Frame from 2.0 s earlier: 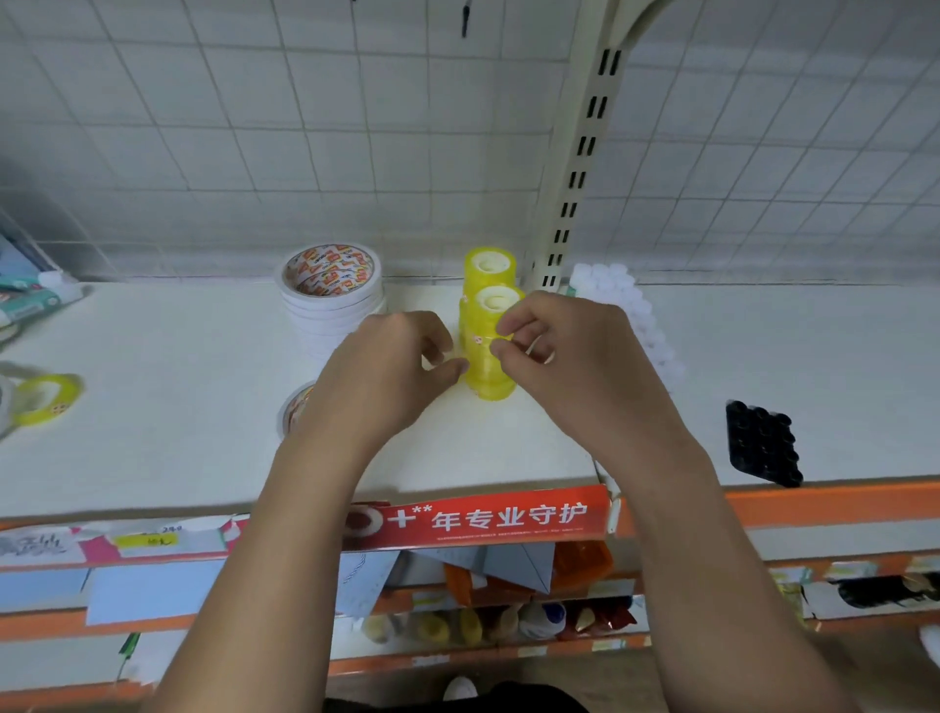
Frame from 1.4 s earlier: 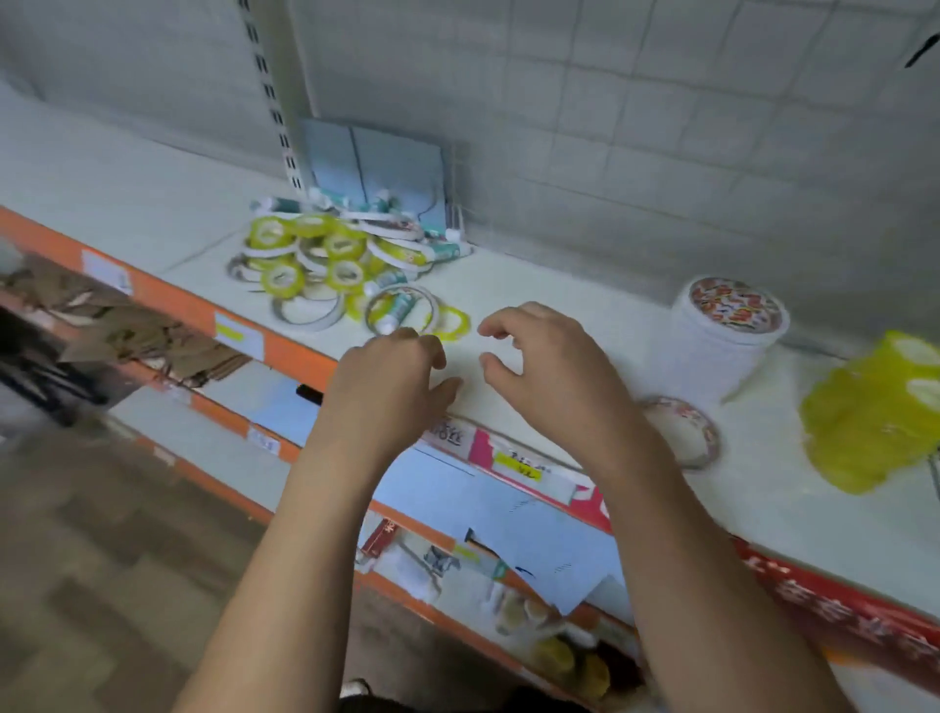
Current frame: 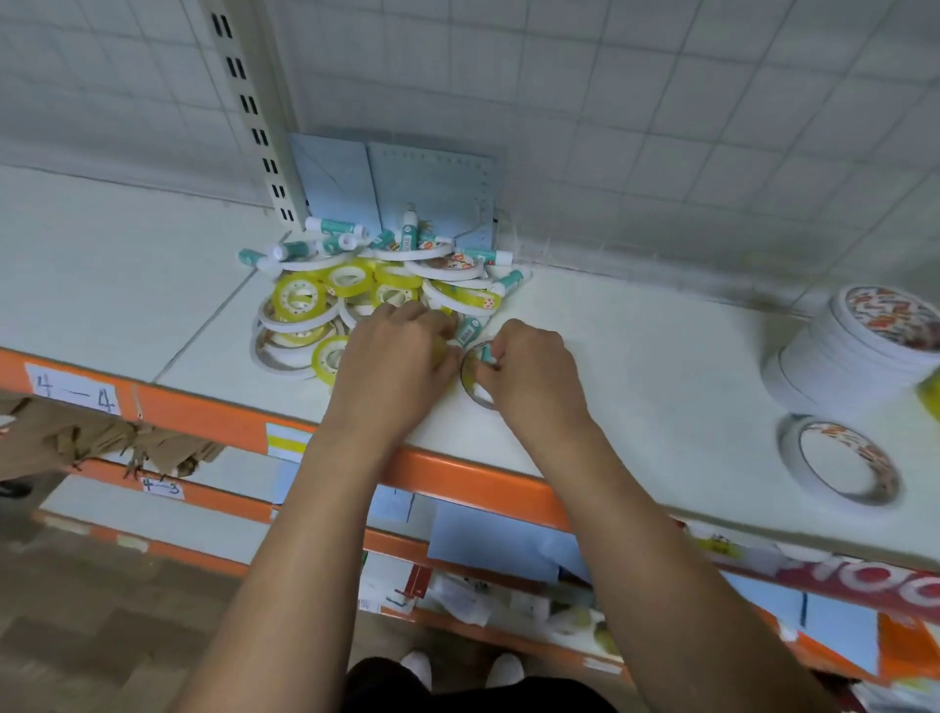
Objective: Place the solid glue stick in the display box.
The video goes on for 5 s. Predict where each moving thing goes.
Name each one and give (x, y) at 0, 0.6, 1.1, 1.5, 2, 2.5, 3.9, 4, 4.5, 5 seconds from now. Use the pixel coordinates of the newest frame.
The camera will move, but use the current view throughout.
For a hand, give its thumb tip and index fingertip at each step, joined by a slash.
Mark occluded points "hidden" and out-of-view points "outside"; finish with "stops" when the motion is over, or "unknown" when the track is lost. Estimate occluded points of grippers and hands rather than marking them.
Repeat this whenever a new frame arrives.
teal glue stick with white cap: (488, 354) (519, 359) (582, 373) (790, 471) outside outside outside outside outside outside
teal glue stick with white cap: (466, 334) (476, 337) (523, 341) (718, 433) outside outside hidden hidden hidden outside
left hand: (454, 346)/(448, 331) (459, 336)/(466, 315) (501, 352)/(510, 324) (695, 435)/(708, 416) outside outside outside outside outside outside
right hand: (479, 357)/(498, 350) (531, 364)/(530, 349) (591, 390)/(593, 360) (801, 501)/(799, 464) outside outside outside outside outside outside

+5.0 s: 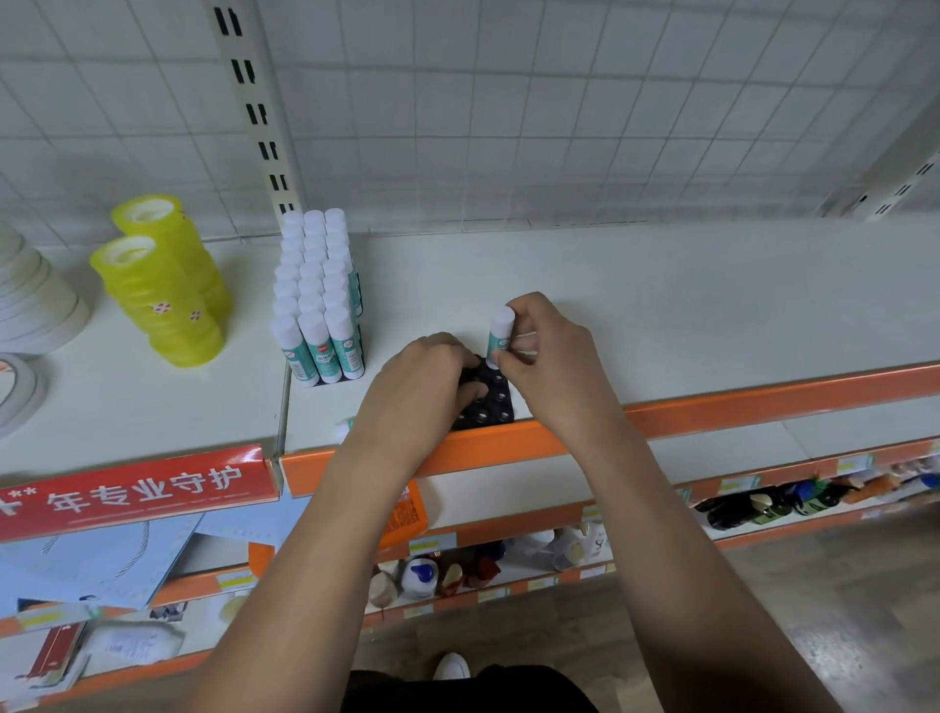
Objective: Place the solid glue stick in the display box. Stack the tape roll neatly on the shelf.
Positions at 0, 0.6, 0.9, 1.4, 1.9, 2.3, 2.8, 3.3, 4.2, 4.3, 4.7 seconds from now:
teal glue stick with white cap: (347, 428) (393, 423) (415, 420) (414, 417) (434, 364) (469, 324) (478, 336) stops
left hand: (479, 380)/(478, 357) (443, 381)/(440, 345) (419, 387)/(415, 370) (409, 400)/(425, 395) (444, 348)/(453, 337) (466, 307)/(469, 293) (477, 322)/(477, 309) (464, 338)/(457, 301) outside outside outside
right hand: (501, 353)/(502, 326) (501, 363)/(520, 322) (459, 383)/(448, 376) (448, 394)/(437, 396) (489, 382)/(479, 379) (493, 384)/(483, 370) (493, 383)/(481, 370) (496, 383)/(481, 372) outside outside outside

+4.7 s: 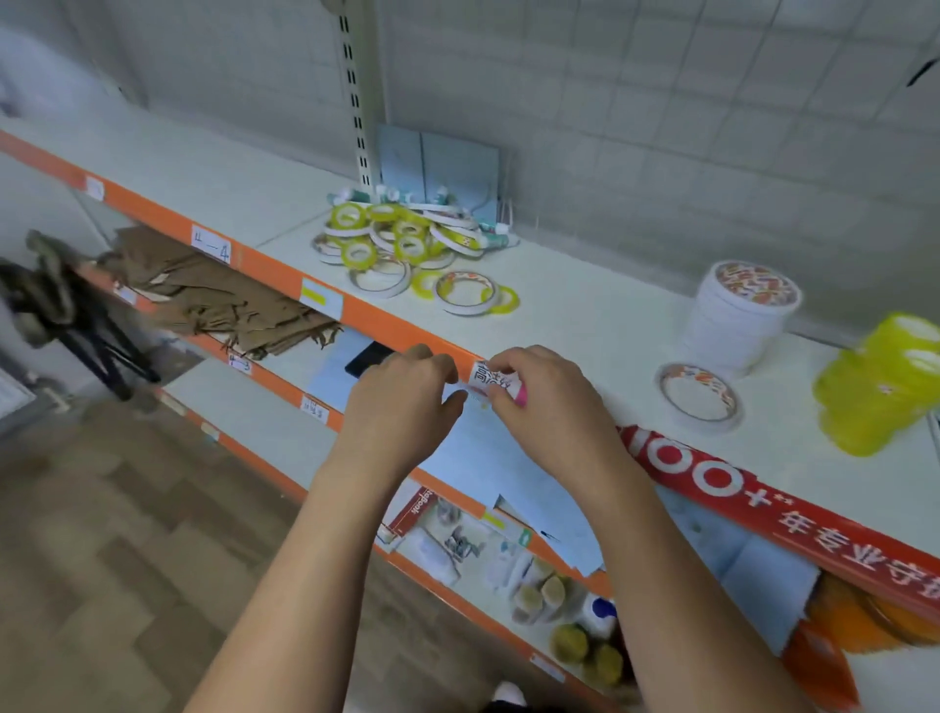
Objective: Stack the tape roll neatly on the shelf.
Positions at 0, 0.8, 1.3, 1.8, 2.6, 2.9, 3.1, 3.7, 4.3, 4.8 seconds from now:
white tape roll with printed core: (466, 291) (461, 287) (496, 287) (570, 322) (695, 386) stops
small yellow tape roll: (429, 282) (425, 278) (442, 281) (526, 313) (648, 358) (683, 368) (718, 387) (812, 433) (871, 467) (865, 476)
left hand: (463, 386)/(453, 368) (427, 289)/(429, 285) (446, 286)/(458, 262) (525, 319)/(540, 297) (655, 371)/(668, 341) (689, 381)/(705, 340) (735, 406)/(750, 358) (814, 460)/(817, 408) (838, 455)/(854, 424) (852, 452)/(850, 436)
right hand: (497, 383)/(491, 365) (447, 297)/(464, 275) (461, 298)/(493, 268) (533, 327)/(575, 301) (650, 383)/(715, 363) (729, 366)/(726, 367) (740, 389)/(736, 391) (797, 432)/(839, 419) (844, 475)/(883, 444) (840, 483)/(878, 456)

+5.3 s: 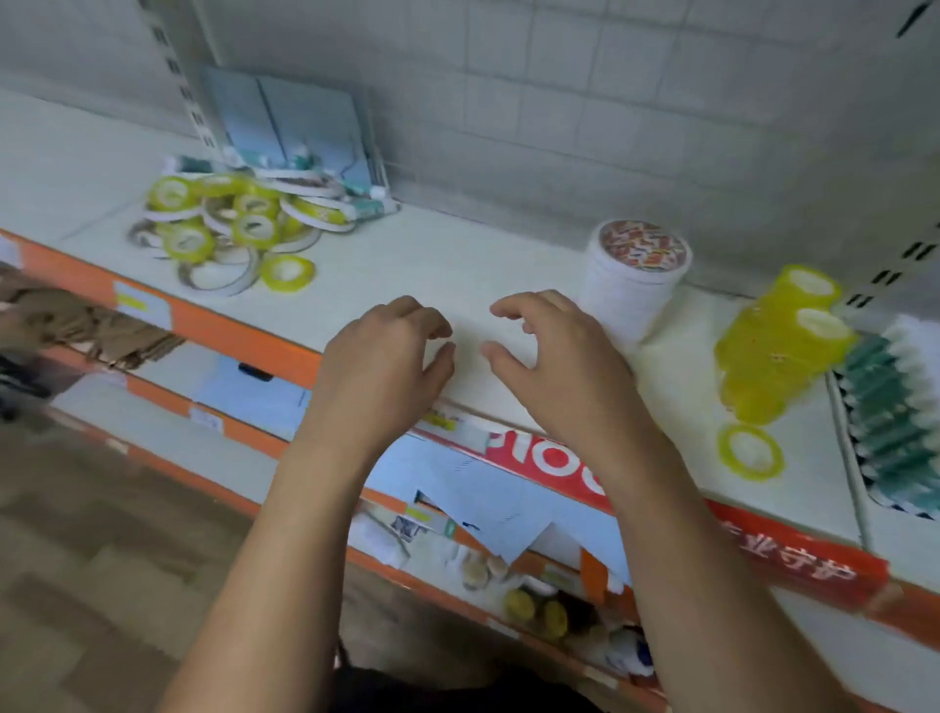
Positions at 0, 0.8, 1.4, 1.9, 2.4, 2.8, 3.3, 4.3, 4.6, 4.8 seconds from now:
small yellow tape roll: (186, 241) (186, 241) (191, 238) (179, 221) (351, 266) (612, 365) (714, 406) (768, 433) (760, 435) (760, 435)
small yellow tape roll: (256, 229) (256, 229) (259, 230) (258, 229) (412, 300) (682, 406) (763, 444) (761, 453) (759, 455) hidden
left hand: (450, 339)/(446, 326) (177, 261)/(188, 242) (187, 253)/(206, 227) (187, 239)/(196, 196) (353, 285)/(379, 247) (618, 388)/(648, 350) (724, 433)/(734, 381) (752, 454)/(763, 424) (745, 460)/(754, 407) (700, 431)/(710, 402)
right hand: (489, 343)/(492, 307) (221, 273)/(224, 258) (234, 234)/(247, 207) (230, 235)/(245, 209) (384, 307)/(401, 279) (652, 417)/(671, 385) (734, 454)/(770, 400) (762, 466)/(777, 447) (771, 476)/(808, 425) (768, 431)/(768, 400)

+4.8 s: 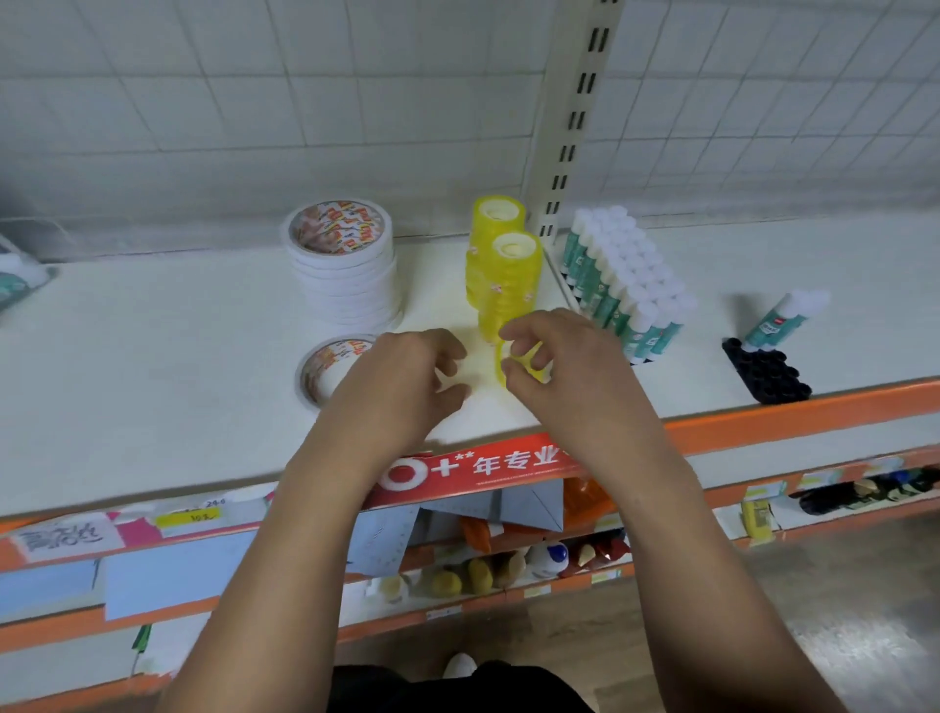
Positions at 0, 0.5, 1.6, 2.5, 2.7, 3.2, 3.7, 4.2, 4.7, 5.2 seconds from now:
white tape roll with printed core: outside outside outside outside outside outside outside (45, 372) (255, 359) (356, 367)
white tape roll with printed core: outside outside outside outside outside outside outside (204, 371) (358, 370) (397, 382)
left hand: (465, 386)/(465, 354) outside outside outside outside outside outside (66, 411)/(80, 333) (283, 399)/(274, 320) (386, 409)/(347, 323)
right hand: (510, 362)/(500, 333) (7, 418)/(0, 399) outside outside outside outside outside (140, 420)/(182, 336) (288, 422)/(357, 318) (357, 429)/(383, 355)

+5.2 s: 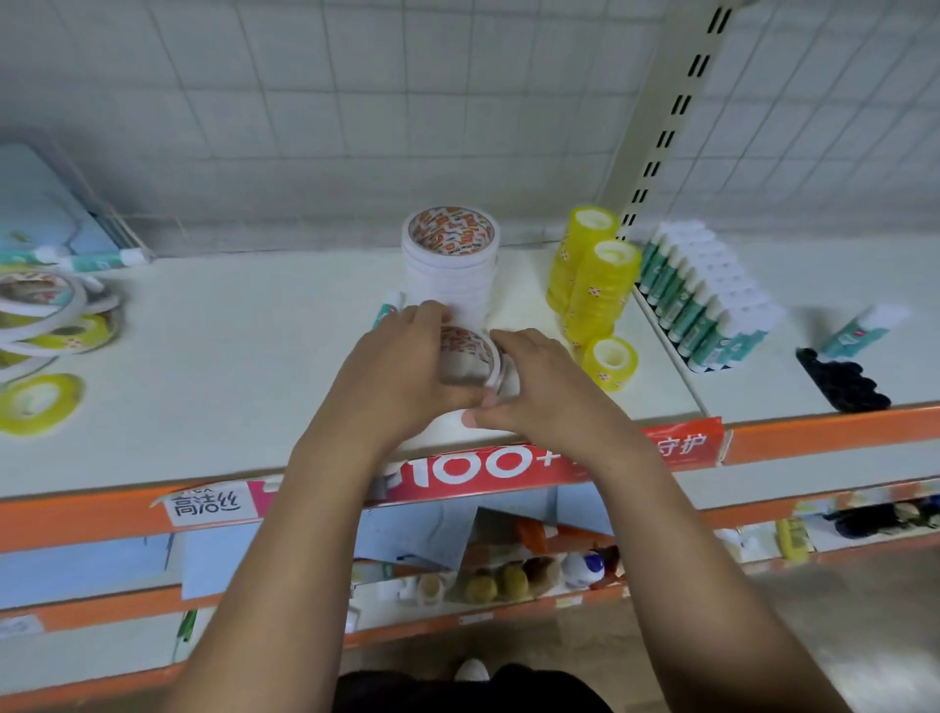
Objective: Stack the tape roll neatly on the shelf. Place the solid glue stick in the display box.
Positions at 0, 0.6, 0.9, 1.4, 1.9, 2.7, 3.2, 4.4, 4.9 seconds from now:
white tape roll with printed core: (492, 376) (460, 377) (460, 378) (453, 376) (453, 376) (453, 376) (453, 376) (453, 376) hidden
teal glue stick with white cap: (388, 310) (388, 310) (388, 310) (388, 310) (370, 311) (341, 312) (241, 280) (364, 303) (562, 362)
teal glue stick with white cap: (107, 260) (107, 260) (107, 260) (107, 260) (107, 260) (107, 260) hidden (187, 287) (452, 347)
left hand: (495, 399)/(453, 319) (466, 416)/(433, 351) (467, 410)/(428, 341) (412, 405)/(397, 351) (318, 353)/(314, 339) (189, 319)/(197, 312) (73, 265)/(86, 260) (183, 286)/(200, 277) (456, 351)/(460, 336)
right hand: (463, 418)/(480, 351) (455, 420)/(465, 362) (452, 419)/(463, 356) (473, 355)/(468, 312) (356, 313)/(361, 304) (250, 315)/(255, 298) (128, 279)/(104, 249) (239, 304)/(231, 272) (511, 373)/(518, 339)

